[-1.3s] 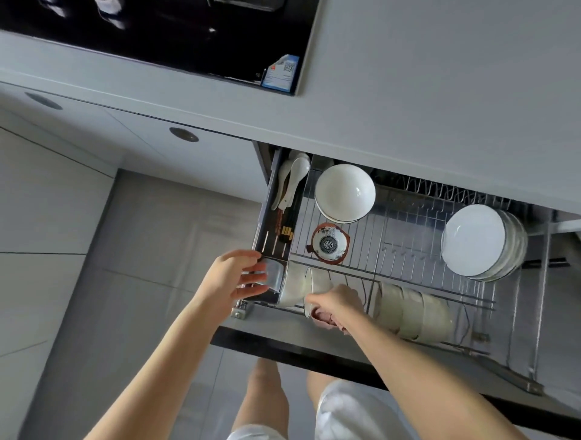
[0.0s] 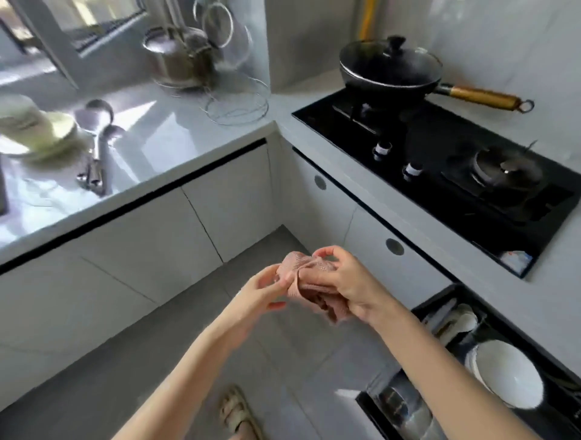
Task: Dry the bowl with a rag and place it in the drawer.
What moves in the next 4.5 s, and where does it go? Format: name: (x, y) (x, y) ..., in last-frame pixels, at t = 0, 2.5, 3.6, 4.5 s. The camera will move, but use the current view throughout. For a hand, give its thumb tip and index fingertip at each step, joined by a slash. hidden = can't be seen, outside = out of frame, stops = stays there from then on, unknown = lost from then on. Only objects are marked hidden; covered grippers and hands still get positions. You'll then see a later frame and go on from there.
pink rag: (313, 285) outside outside outside
white bowl with dark rim: (13, 111) (13, 111) (5, 116) outside
left hand: (298, 275)/(302, 267) outside outside outside
right hand: (299, 278)/(310, 257) outside outside outside

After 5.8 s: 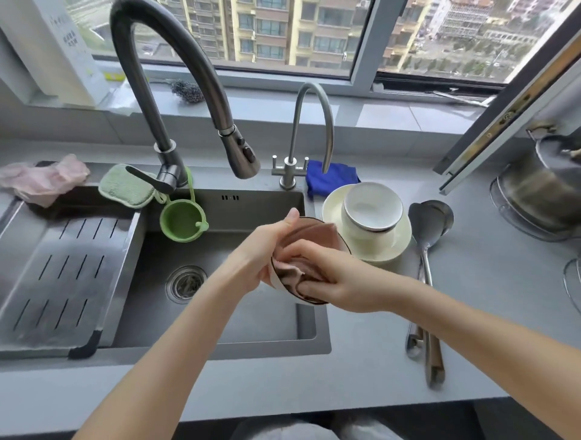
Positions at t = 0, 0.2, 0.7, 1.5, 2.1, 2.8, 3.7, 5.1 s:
pink rag: (304, 259) (322, 290) (327, 267) (332, 273) (418, 254) outside hidden hidden
white bowl with dark rim: (309, 260) (314, 273) (313, 258) (331, 251) (431, 291) outside hidden hidden
left hand: (301, 208)/(321, 232) (304, 224)/(322, 257) (296, 205)/(324, 235) (334, 236)/(321, 228) (399, 218)/(437, 252) (570, 401)/(558, 396) outside unknown
right hand: (299, 288)/(278, 266) (326, 293)/(300, 287) (320, 242)/(303, 242) (333, 260)/(336, 250) (396, 285)/(411, 235) outside unknown

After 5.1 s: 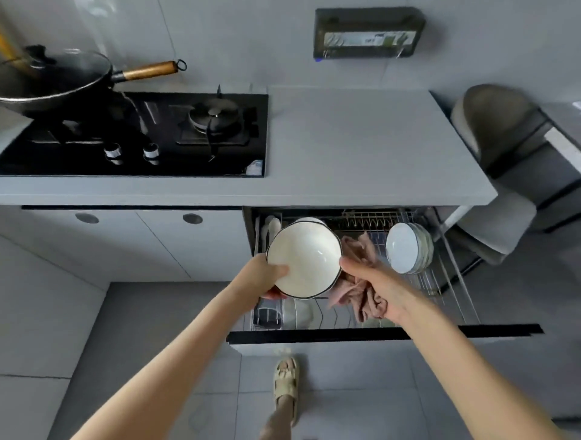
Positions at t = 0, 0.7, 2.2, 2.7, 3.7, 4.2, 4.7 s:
pink rag: (360, 283) (345, 278) (228, 255) outside outside outside outside
white bowl with dark rim: (304, 259) (332, 287) (293, 278) hidden hidden hidden hidden
left hand: (285, 270)/(286, 265) (265, 263)/(268, 265) (204, 265)/(207, 261) outside outside outside outside
right hand: (334, 266)/(334, 245) (333, 278)/(346, 273) (211, 226)/(225, 247) outside outside outside outside

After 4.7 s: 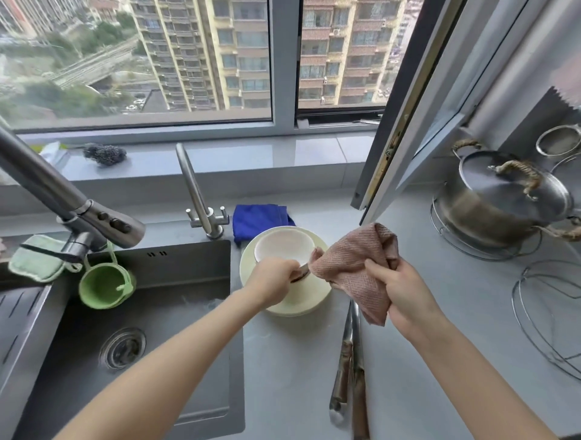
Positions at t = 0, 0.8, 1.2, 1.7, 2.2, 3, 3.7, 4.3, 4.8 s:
pink rag: (360, 267) (346, 240) (326, 235) (307, 277) (269, 323) (251, 375) (256, 327) (287, 338) (316, 356)
white bowl with floral pattern: (285, 252) (310, 247) (295, 271) (279, 289) (267, 298) (280, 327) (282, 323) (297, 360) (287, 326)
left hand: (289, 270)/(289, 278) (292, 295)/(303, 291) (280, 247)/(295, 249) (262, 251)/(280, 270) (245, 254)/(274, 271) (263, 282)/(272, 315) (265, 274)/(290, 294) (289, 312)/(309, 327) (269, 295)/(291, 304)
right hand: (362, 260)/(356, 249) (322, 235)/(323, 230) (316, 257)/(309, 246) (241, 339)/(236, 308) (268, 309)/(263, 288) (237, 363)/(230, 375) (242, 374)/(248, 331) (297, 362)/(297, 364) (315, 314)/(294, 324)

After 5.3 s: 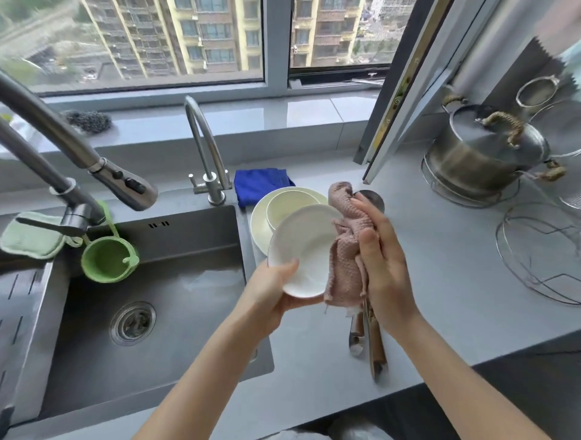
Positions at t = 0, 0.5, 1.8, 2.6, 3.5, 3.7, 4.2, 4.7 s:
pink rag: (348, 247) (329, 208) (318, 233) (300, 251) outside outside hidden hidden
white bowl with floral pattern: (309, 251) (294, 213) (302, 236) (299, 269) (486, 315) outside hidden hidden
left hand: (301, 264)/(308, 252) (277, 239)/(280, 206) (280, 185)/(312, 205) (290, 216)/(309, 236) (458, 361)/(460, 354) outside unknown
right hand: (356, 229)/(342, 202) (328, 181)/(325, 182) (305, 247)/(321, 225) (300, 266)/(294, 271) outside outside unknown

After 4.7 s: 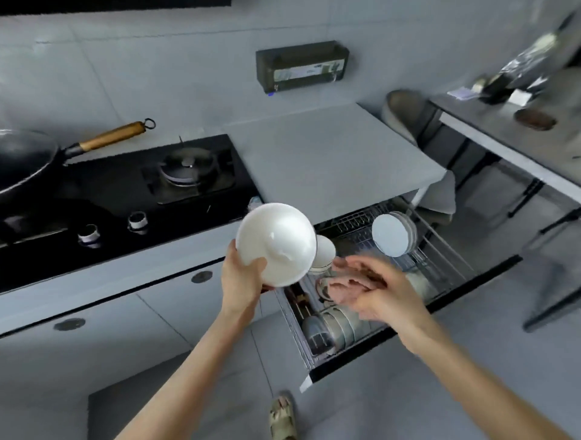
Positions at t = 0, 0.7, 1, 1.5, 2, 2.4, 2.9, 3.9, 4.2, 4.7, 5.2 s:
pink rag: (350, 287) (420, 229) (410, 254) (380, 302) (370, 319) (369, 307) (224, 343) hidden hidden hidden hidden
white bowl with floral pattern: (276, 245) (378, 220) (384, 245) (368, 288) (361, 302) (360, 295) hidden hidden hidden hidden hidden
left hand: (261, 258)/(252, 234) (361, 221)/(351, 210) (344, 239)/(337, 236) (321, 273)/(317, 272) (311, 293)/(309, 292) (304, 305)/(302, 301) (177, 415)/(175, 403) unknown
right hand: (348, 304)/(337, 256) (397, 221)/(390, 214) (391, 249)/(392, 249) (362, 298)/(376, 288) (351, 312)/(369, 311) (348, 302)/(369, 301) (202, 348)/(198, 314) unknown

